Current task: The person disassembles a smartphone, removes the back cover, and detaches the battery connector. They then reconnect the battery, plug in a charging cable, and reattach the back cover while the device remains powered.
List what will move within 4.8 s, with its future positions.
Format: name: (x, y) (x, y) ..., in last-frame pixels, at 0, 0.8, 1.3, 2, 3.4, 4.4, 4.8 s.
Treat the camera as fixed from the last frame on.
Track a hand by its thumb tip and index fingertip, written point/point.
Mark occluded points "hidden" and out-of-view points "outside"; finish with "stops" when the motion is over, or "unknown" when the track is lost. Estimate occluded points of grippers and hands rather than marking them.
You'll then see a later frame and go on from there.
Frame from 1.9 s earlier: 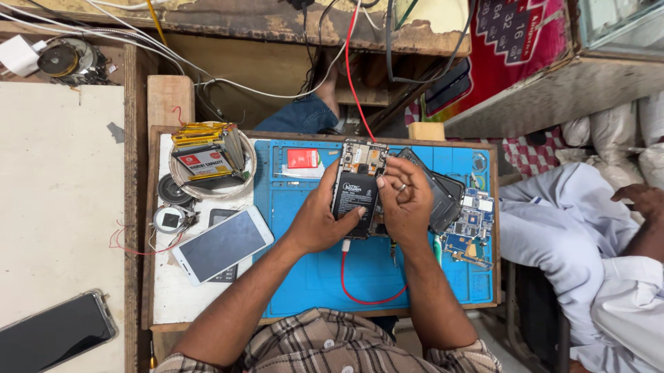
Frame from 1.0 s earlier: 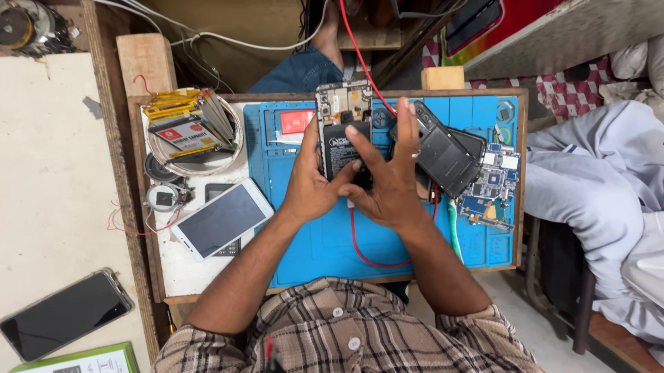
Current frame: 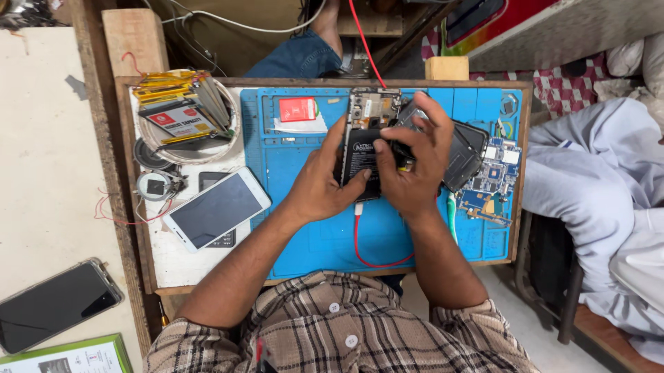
opened smartphone with exposed black battery: (369, 145) (371, 150) (375, 153) (373, 143) (371, 153) (367, 130) (373, 130)
left hand: (366, 174)/(350, 107) (360, 183)/(366, 117) (361, 186)/(371, 123) (362, 179)/(354, 115) (361, 188)/(358, 128) (364, 170)/(335, 107) (373, 179)/(344, 109)
right hand: (378, 140)/(389, 130) (370, 147)/(378, 143) (374, 150)/(384, 147) (367, 154)/(374, 139) (371, 170)/(364, 159) (352, 202)/(370, 131) (351, 215)/(370, 126)

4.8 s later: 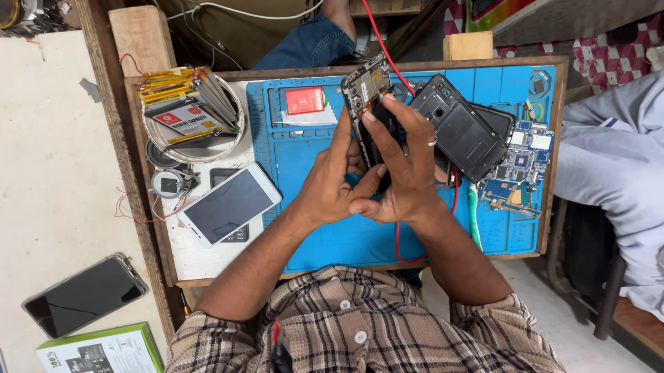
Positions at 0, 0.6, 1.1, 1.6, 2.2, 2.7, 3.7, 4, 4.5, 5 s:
opened smartphone with exposed black battery: (373, 120) (377, 122) (379, 128) (375, 128) (377, 133) (379, 139) (381, 136) stops
left hand: (377, 170)/(344, 98) (377, 170)/(348, 101) (369, 173)/(347, 102) (366, 168)/(340, 95) (364, 171)/(348, 101) (356, 173)/(354, 102) (373, 165)/(362, 99) (374, 165)/(361, 99) (369, 158)/(360, 94) (367, 158)/(356, 94)
right hand: (351, 211)/(370, 117) (347, 207)/(370, 122) (340, 210)/(369, 124) (353, 205)/(380, 121) (348, 212)/(367, 129) (400, 130)/(431, 93) (396, 131)/(400, 120) stops

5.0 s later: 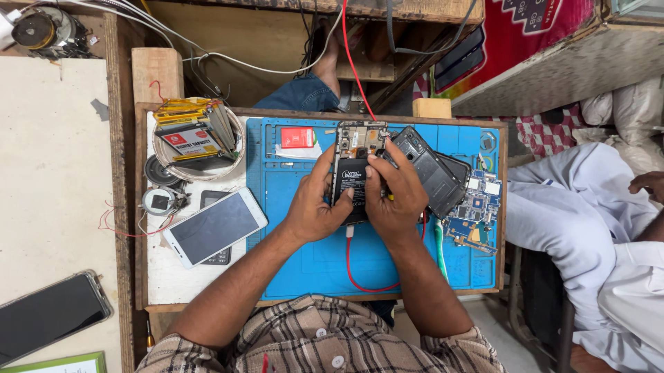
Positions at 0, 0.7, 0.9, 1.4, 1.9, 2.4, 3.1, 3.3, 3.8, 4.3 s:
opened smartphone with exposed black battery: (357, 171) (357, 179) (354, 180) (345, 185) (345, 182) (349, 182) stops
left hand: (348, 192)/(341, 139) (343, 197)/(350, 145) (337, 198)/(348, 146) (328, 194)/(346, 146) (328, 193)/(344, 144) (337, 196)/(347, 143) (346, 204)/(348, 144) (347, 200)/(346, 144) (346, 199)/(346, 142) (346, 194)/(350, 142)
right hand: (370, 167)/(373, 159) (383, 162)/(396, 136) (383, 164)/(394, 137) (369, 172)/(377, 140) (370, 169)/(379, 138) (373, 169)/(381, 137) (373, 169)/(382, 133) (373, 169)/(381, 133) (373, 169)/(380, 135) (378, 166)/(382, 133)

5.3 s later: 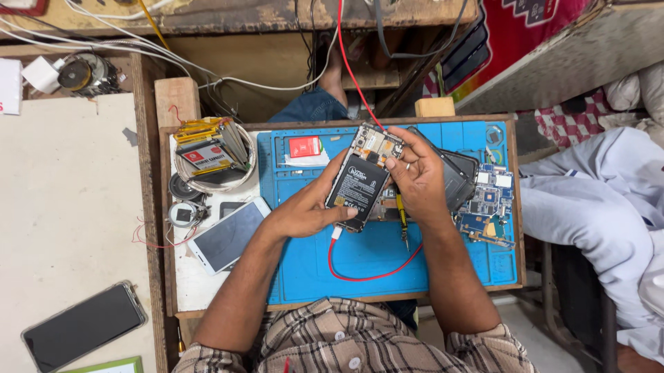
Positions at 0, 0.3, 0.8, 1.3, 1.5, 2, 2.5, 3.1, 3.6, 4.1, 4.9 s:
opened smartphone with exposed black battery: (364, 177) (364, 178) (359, 183) (360, 184) (360, 183) (359, 181) (352, 175) (324, 160) (329, 167) (327, 166) (327, 160)
left hand: (353, 215)/(351, 148) (354, 206)/(353, 152) (361, 195)/(373, 182) (364, 196)/(371, 181) (363, 195)/(369, 179) (363, 195)/(369, 174) (340, 171)/(370, 170) (279, 161)/(342, 147) (298, 157)/(349, 150) (302, 156)/(351, 148) (327, 163)/(350, 158)
right hand: (387, 159)/(390, 130) (389, 160)/(391, 131) (379, 164)/(381, 134) (380, 164)/(382, 133) (379, 163)/(381, 132) (380, 161)/(382, 131) (386, 158)/(391, 129) (339, 196)/(340, 193) (339, 211)/(336, 205) (338, 210)/(337, 206) (355, 192)/(361, 182)

